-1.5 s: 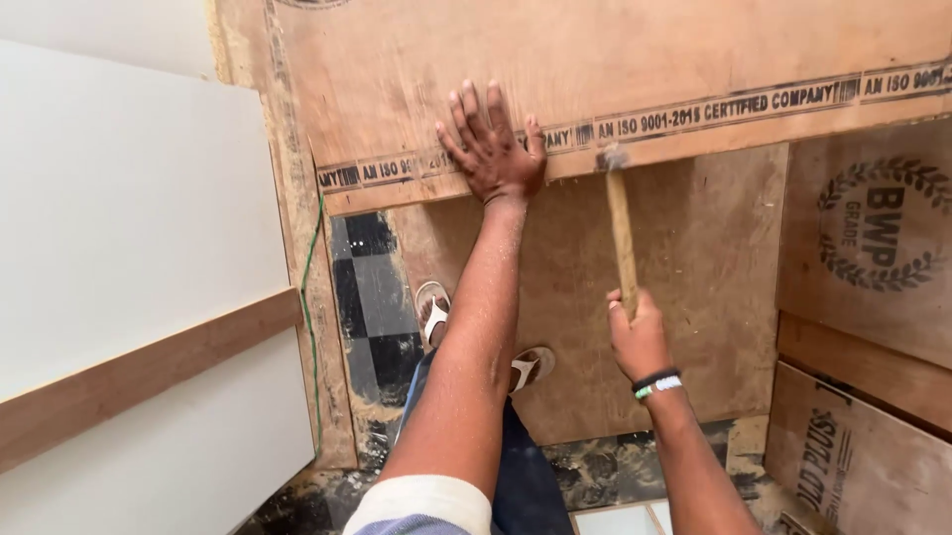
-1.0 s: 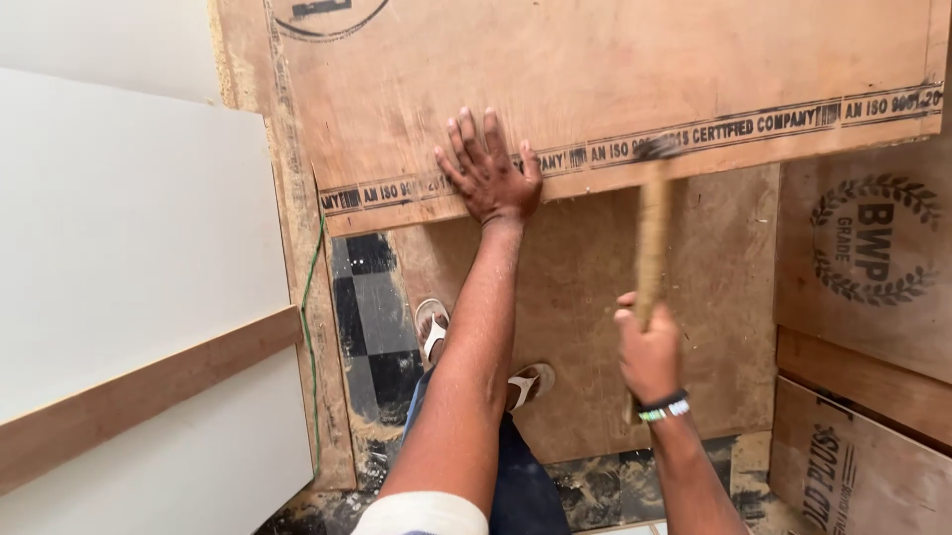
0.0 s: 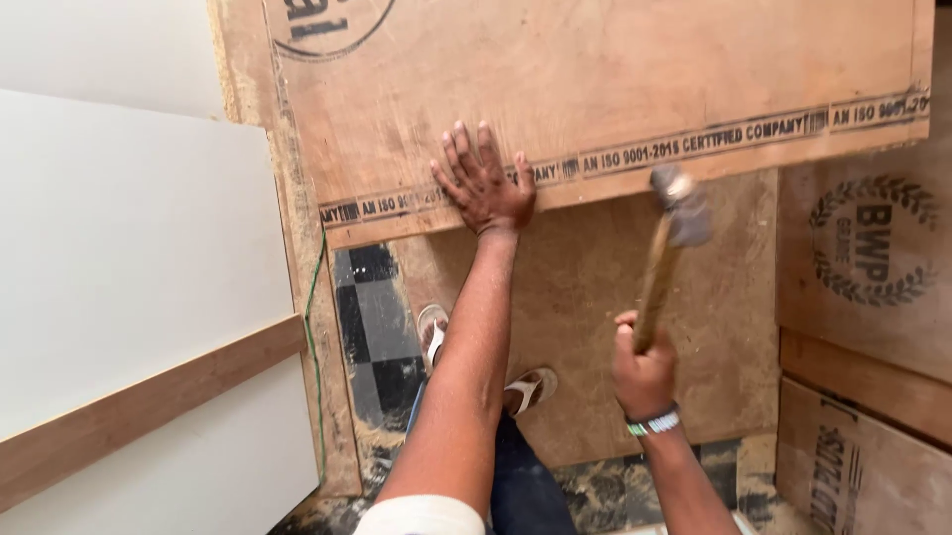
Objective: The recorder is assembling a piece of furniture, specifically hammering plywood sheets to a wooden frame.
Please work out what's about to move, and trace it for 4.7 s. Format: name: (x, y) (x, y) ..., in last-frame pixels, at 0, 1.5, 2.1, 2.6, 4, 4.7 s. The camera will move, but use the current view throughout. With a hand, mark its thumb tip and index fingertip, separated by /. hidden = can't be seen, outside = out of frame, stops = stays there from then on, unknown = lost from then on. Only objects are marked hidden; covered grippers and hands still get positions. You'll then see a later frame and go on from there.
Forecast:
wooden-handled hammer: (660, 267) (743, 7) outside (739, 2) (706, 134) (489, 366)
left hand: (516, 155)/(479, 122) (534, 138)/(486, 115) outside unknown
right hand: (621, 323)/(620, 317) (721, 84)/(757, 45) (716, 78)/(754, 44) (717, 80)/(758, 45) (698, 156)/(698, 157) (486, 408)/(488, 403)

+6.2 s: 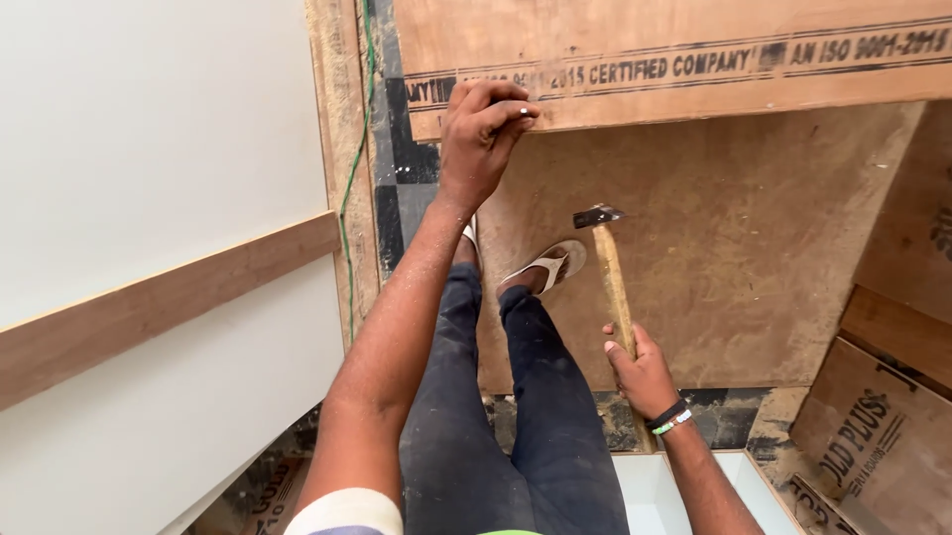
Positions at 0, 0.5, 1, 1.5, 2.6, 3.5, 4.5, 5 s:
wooden-handled hammer: (614, 300) (618, 299) (616, 228) (620, 215) (604, 244) (575, 229) (538, 224) (584, 197)
small steel nail: (525, 113) (530, 118) (544, 122) (542, 119) (549, 113) (549, 113) hidden hidden
left hand: (534, 119)/(533, 108) (540, 123)/(536, 114) (543, 129)/(535, 114) (541, 127)/(531, 115) (431, 29)/(433, 63) (438, 26)/(428, 50) (440, 19)/(430, 55) (434, 7)/(419, 40)
right hand: (608, 345)/(605, 332) (611, 343)/(609, 330) (613, 296)/(620, 260) (611, 291)/(618, 255) (567, 309)/(572, 290) (561, 295)/(562, 291) (540, 286)/(546, 274) (560, 275)/(568, 266)

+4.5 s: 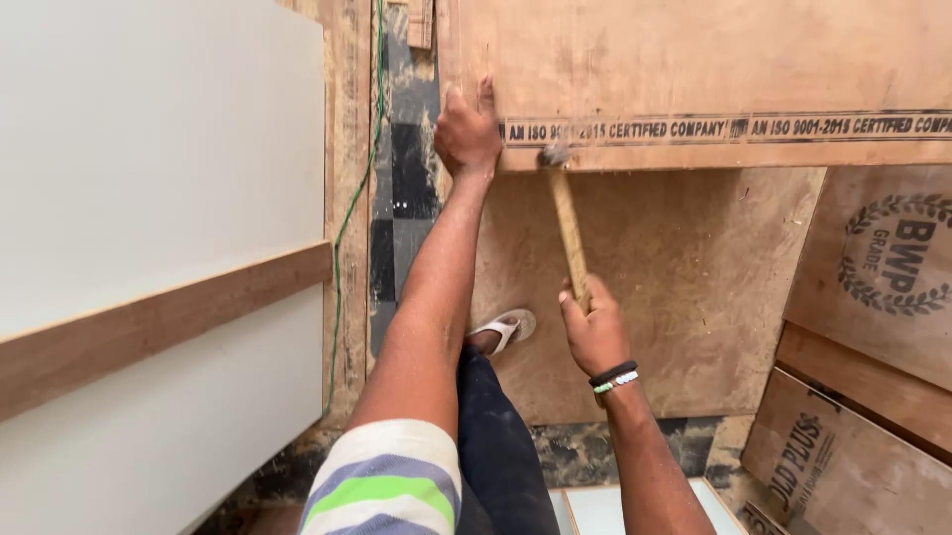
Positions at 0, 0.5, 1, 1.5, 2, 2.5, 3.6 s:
wooden-handled hammer: (570, 238) (608, 217) (631, 224) (583, 231) (637, 216) outside outside
left hand: (490, 74)/(470, 101) (487, 65)/(464, 88) (487, 72)/(453, 79) (487, 67)/(463, 91) (484, 66)/(467, 103) (491, 68)/(469, 97) outside
right hand: (569, 290)/(572, 280) (585, 281)/(590, 274) (590, 277)/(597, 271) (576, 279)/(585, 278) (614, 258)/(617, 262) (805, 77)/(839, 37) (821, 59)/outside

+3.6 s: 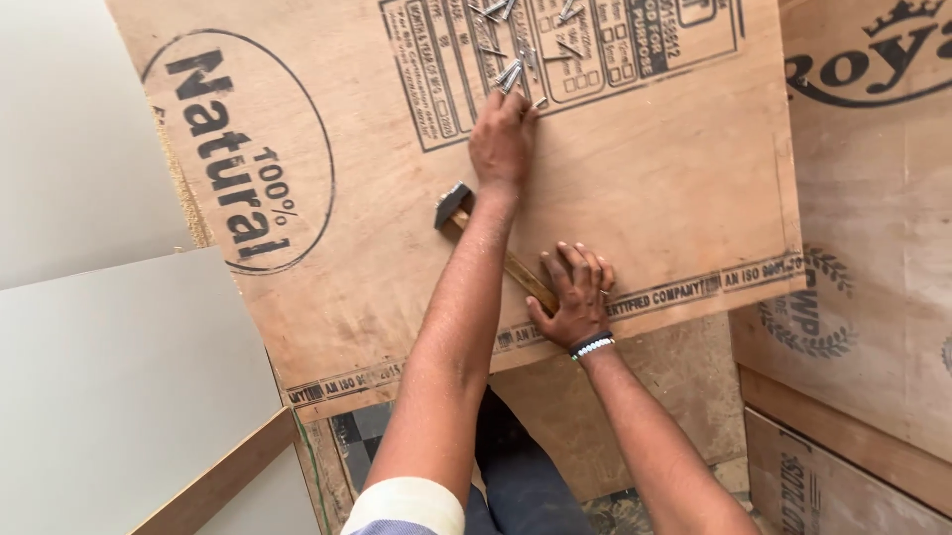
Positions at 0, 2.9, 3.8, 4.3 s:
wooden-handled hammer: (506, 260) hidden (370, 462) (383, 470)
left hand: (534, 110)/(522, 108) (326, 418)/(320, 414) (329, 419)/(323, 417) (283, 427)/(287, 409)

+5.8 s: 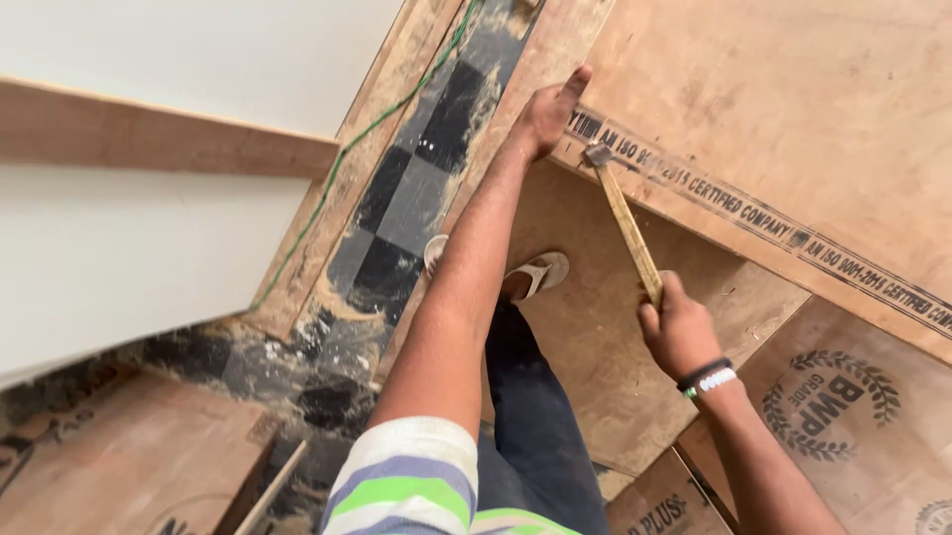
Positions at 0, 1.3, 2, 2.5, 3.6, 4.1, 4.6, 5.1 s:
wooden-handled hammer: (629, 235) (640, 229) (698, 276) (625, 239) (646, 251) (606, 245) (641, 387) (765, 262)
left hand: (582, 71)/(567, 117) (574, 67)/(579, 102) (566, 68)/(558, 79) (562, 67)/(556, 85) (564, 62)/(555, 85) (565, 70)/(547, 82) (375, 341)/(344, 335) (392, 257)/(376, 244)
right hand: (649, 294)/(658, 281) (646, 287)/(650, 280) (647, 296)/(649, 287) (636, 287)/(645, 289) (627, 293)/(637, 294) (614, 297)/(625, 300) (648, 449)/(650, 442) (764, 334)/(768, 319)

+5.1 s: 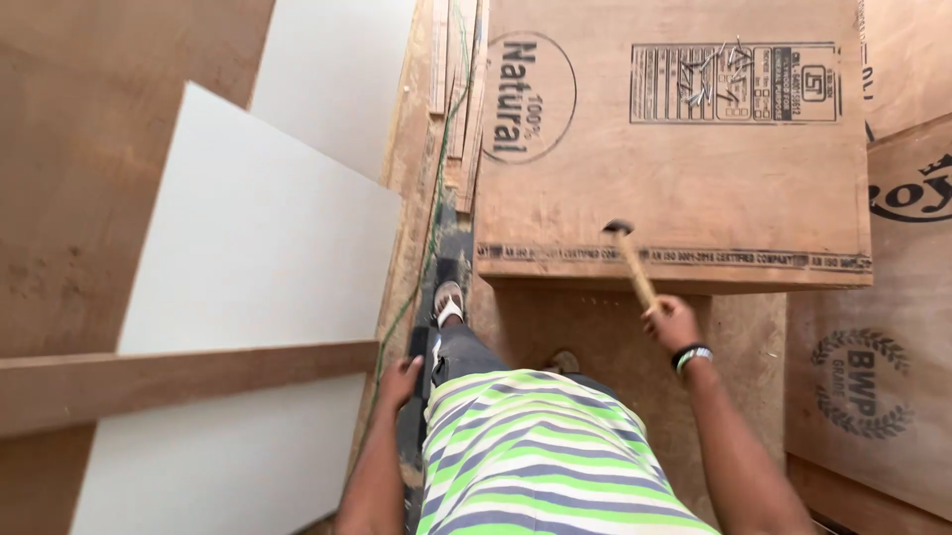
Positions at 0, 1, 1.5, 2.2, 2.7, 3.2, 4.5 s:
wooden-handled hammer: (637, 272) (657, 246) stops
metal try square: hidden hidden hidden hidden outside outside (849, 419)
left hand: (422, 357)/(412, 359) (453, 274)/(440, 273) (512, 283)/(500, 277) (662, 71)/(642, 53) (670, 70)/(651, 50) (676, 65)/(656, 47) unknown
right hand: (651, 307)/(651, 299) (899, 310)/(892, 319) unknown

